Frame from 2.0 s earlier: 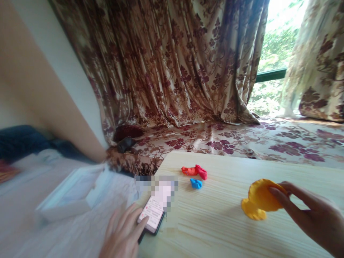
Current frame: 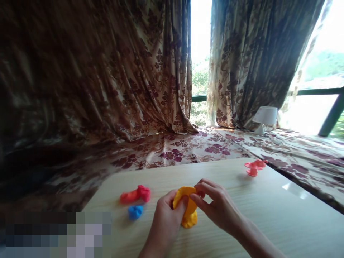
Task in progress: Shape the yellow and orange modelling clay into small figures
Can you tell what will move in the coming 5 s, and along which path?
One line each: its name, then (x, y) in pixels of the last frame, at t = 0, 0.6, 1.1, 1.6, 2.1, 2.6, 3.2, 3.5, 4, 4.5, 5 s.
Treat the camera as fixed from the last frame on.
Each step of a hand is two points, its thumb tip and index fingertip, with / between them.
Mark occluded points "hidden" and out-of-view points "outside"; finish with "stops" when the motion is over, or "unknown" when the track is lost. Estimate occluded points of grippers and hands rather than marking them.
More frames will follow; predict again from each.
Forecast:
thin yellow clay sheet: (185, 199) (187, 201) (186, 200) (185, 199) (186, 200) (188, 200) (189, 203) (190, 202) (190, 203) (182, 193) (188, 204)
left hand: (191, 195)/(192, 196) (190, 198)/(192, 197) (189, 196)/(191, 195) (187, 196)/(189, 195) (187, 197)/(188, 195) (184, 197)/(187, 198) (184, 196)/(188, 194) (184, 196)/(186, 194) (184, 198)/(186, 196) (175, 197)/(180, 193) (168, 207)/(178, 195)
right hand: (193, 193)/(195, 199) (195, 191)/(196, 201) (195, 191)/(196, 199) (193, 194)/(200, 202) (192, 193)/(199, 205) (190, 194)/(198, 207) (191, 196)/(194, 206) (191, 195)/(193, 207) (191, 196)/(189, 203) (196, 180)/(188, 187) (193, 199)/(192, 194)

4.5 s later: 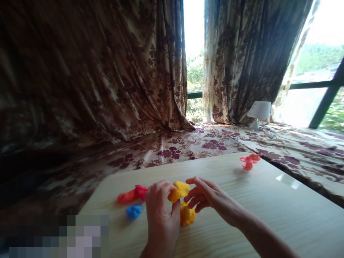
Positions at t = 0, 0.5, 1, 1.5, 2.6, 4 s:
thin yellow clay sheet: (179, 191) (186, 202) (186, 207) (186, 210) (182, 201) (182, 195)
left hand: (172, 196)/(177, 191) (166, 205)/(176, 193) (178, 197)/(180, 192) (177, 196)/(177, 191) (175, 192)/(173, 186) (170, 186)/(172, 181)
right hand: (193, 177)/(186, 184) (191, 196)/(189, 191) (192, 204)/(190, 198) (195, 205)/(192, 203) (191, 194)/(188, 188) (189, 188)/(183, 174)

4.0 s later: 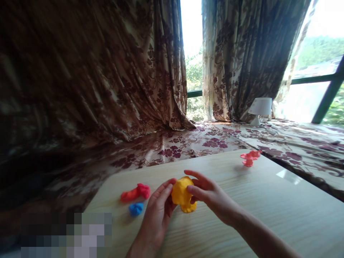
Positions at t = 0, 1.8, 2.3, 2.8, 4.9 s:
thin yellow clay sheet: (183, 192) (184, 209) (185, 208) (184, 200) (185, 206)
left hand: (170, 183)/(173, 179) (186, 201)/(190, 195) unknown
right hand: (188, 185)/(184, 172) (175, 224)/(170, 192) (177, 216)/(171, 197) (179, 218)/(178, 187) (177, 227)/(174, 184)

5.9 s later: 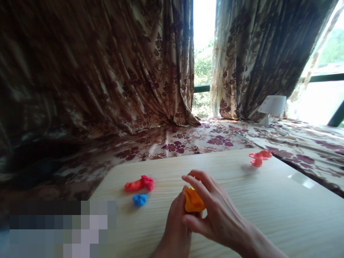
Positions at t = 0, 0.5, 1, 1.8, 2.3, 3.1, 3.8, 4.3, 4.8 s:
thin yellow clay sheet: (193, 200) (192, 203) (190, 201) (189, 198) (194, 191) (193, 196) (193, 192) (191, 193) (195, 197)
left hand: (193, 195)/(195, 201) (192, 190)/(195, 187) (187, 188)/(195, 197) (183, 181)/(190, 195) (196, 189)/(192, 180) (188, 188)/(191, 184) (188, 189)/(185, 180) (184, 189)/(185, 185) (186, 191)/(191, 184)
right hand: (183, 214)/(182, 183) (183, 212)/(180, 189) (181, 232)/(181, 178) (198, 187)/(190, 173) (197, 181)/(193, 182) (196, 186)/(191, 188) (198, 186)/(191, 184) (198, 187)/(193, 186) (197, 188)/(189, 186)

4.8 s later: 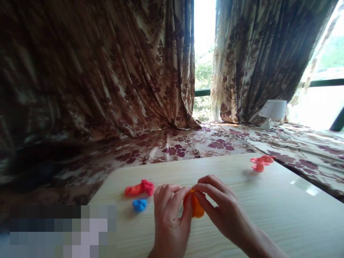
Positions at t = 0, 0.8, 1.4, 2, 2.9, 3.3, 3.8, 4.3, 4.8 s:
thin yellow clay sheet: (196, 203) (181, 191) (193, 192) (194, 202) (196, 206) (195, 206) (194, 209) (193, 201) (193, 201)
left hand: (187, 196)/(192, 190) (174, 195)/(176, 183) (189, 195)/(185, 185) (185, 194)/(188, 189) (188, 197)/(192, 193) (187, 196)/(193, 192) (187, 196)/(192, 194) (183, 193)/(186, 187) (184, 193)/(186, 193)
right hand: (198, 194)/(190, 192) (196, 195)/(195, 188) (201, 189)/(198, 188) (197, 193)/(193, 190) (196, 194)/(192, 197) (196, 195)/(193, 198) (197, 196)/(191, 193) (196, 193)/(193, 195) (197, 193)/(191, 196)

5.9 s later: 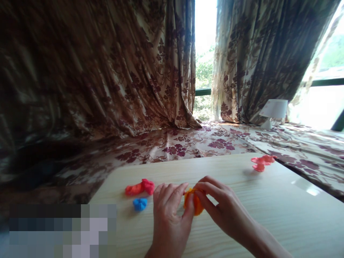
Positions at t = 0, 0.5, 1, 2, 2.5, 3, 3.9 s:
left hand: (188, 194)/(192, 187) (187, 194)/(188, 189) (186, 193)/(188, 196) (186, 195)/(192, 196) (190, 196)/(194, 189) (183, 190)/(188, 187) (185, 190)/(188, 191)

